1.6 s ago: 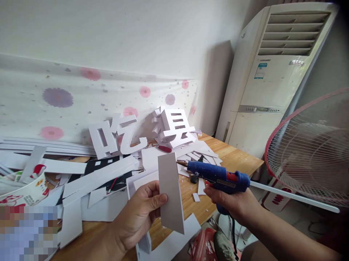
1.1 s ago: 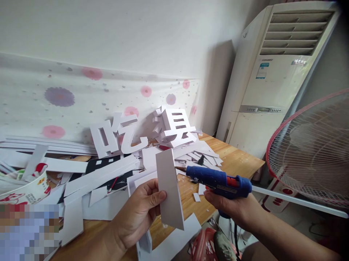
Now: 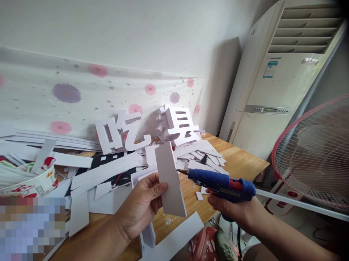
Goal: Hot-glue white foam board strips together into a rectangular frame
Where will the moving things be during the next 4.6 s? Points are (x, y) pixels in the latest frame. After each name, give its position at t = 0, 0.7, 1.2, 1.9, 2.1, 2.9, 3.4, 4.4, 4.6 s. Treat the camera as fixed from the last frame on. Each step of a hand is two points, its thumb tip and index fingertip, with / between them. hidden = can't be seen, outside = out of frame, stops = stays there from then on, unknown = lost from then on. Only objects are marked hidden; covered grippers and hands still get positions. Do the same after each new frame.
blue hot glue gun: (222, 186) (222, 191) (223, 195) (222, 192) (223, 192) (223, 197) (224, 200) (206, 220) (206, 220)
short white foam board strip: (171, 180) (164, 172) (158, 165) (164, 172) (163, 172) (156, 165) stops
left hand: (170, 183)/(170, 179) (163, 175)/(164, 170) (157, 170)/(158, 165) (162, 175)/(164, 170) (164, 176)/(164, 170) (156, 169)/(157, 164) (154, 166)/(155, 162) (152, 166)/(153, 165) (153, 167)/(154, 165)
right hand: (208, 196)/(207, 194) (206, 202)/(211, 206) (207, 207)/(215, 210) (206, 205)/(207, 205) (206, 204)/(216, 208) (208, 209)/(215, 213) (208, 211)/(213, 212) (199, 222)/(198, 222) (199, 221)/(201, 221)

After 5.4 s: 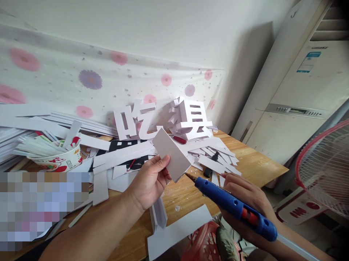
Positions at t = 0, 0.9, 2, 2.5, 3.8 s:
blue hot glue gun: (233, 207) (244, 198) (254, 163) (261, 168) (261, 168)
short white foam board strip: (171, 154) (174, 157) (184, 170) (197, 205) (186, 213)
left hand: (171, 156)/(170, 157) (176, 158)/(175, 157) (183, 166)/(180, 168) (201, 201)/(202, 204) (164, 202)/(165, 205)
right hand: (223, 205)/(229, 208) (227, 191)/(228, 196) (250, 149)/(250, 146) (205, 192)/(209, 198) (201, 208)/(205, 216)

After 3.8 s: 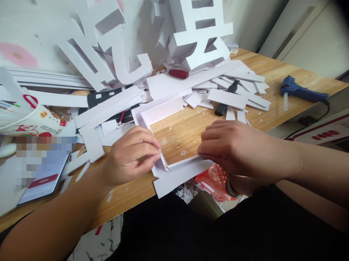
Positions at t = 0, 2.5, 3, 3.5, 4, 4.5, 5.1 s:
short white foam board strip: (190, 161) (192, 162) (191, 164) (189, 158) (189, 159) (180, 165) (177, 165)
right hand: (209, 152)/(215, 160) (209, 142)/(210, 149) (208, 144)/(211, 151) (208, 146)/(207, 150) (210, 148)/(209, 153) (188, 161)/(195, 165) (185, 162)/(192, 165)

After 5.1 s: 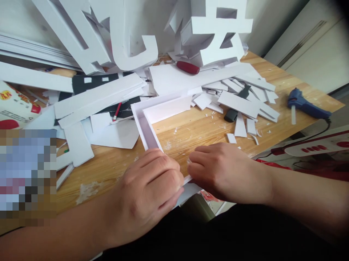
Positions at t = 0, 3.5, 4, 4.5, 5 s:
blue hot glue gun: (306, 105) (306, 105) (306, 105) (306, 105) (294, 98)
short white foam board strip: (187, 179) (209, 181) (206, 183) (197, 171) (234, 176)
left hand: (174, 181)/(179, 192) (178, 193)/(180, 202) (178, 197)/(175, 199) (177, 195)/(179, 202) (231, 180)/(241, 172)

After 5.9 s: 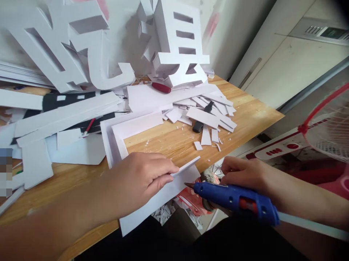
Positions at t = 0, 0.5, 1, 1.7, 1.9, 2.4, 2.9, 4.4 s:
blue hot glue gun: hidden (198, 189) (206, 195) (213, 198) (205, 201) (220, 189) (230, 182) (204, 207)
right hand: (227, 198)/(226, 201) (211, 190)/(213, 190) (213, 194)/(219, 194) (215, 192)/(219, 191) (209, 198)/(215, 194) (220, 184)/(225, 185) (232, 179)/(237, 183) (211, 190)/(215, 198)

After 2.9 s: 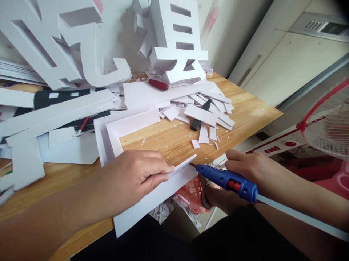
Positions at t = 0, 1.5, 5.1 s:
blue hot glue gun: (227, 181) (204, 204) (214, 112)
short white foam board strip: (172, 170) (169, 175) (160, 182)
right hand: (229, 177)/(235, 181) (207, 189)/(212, 197) (179, 174)/(171, 167)

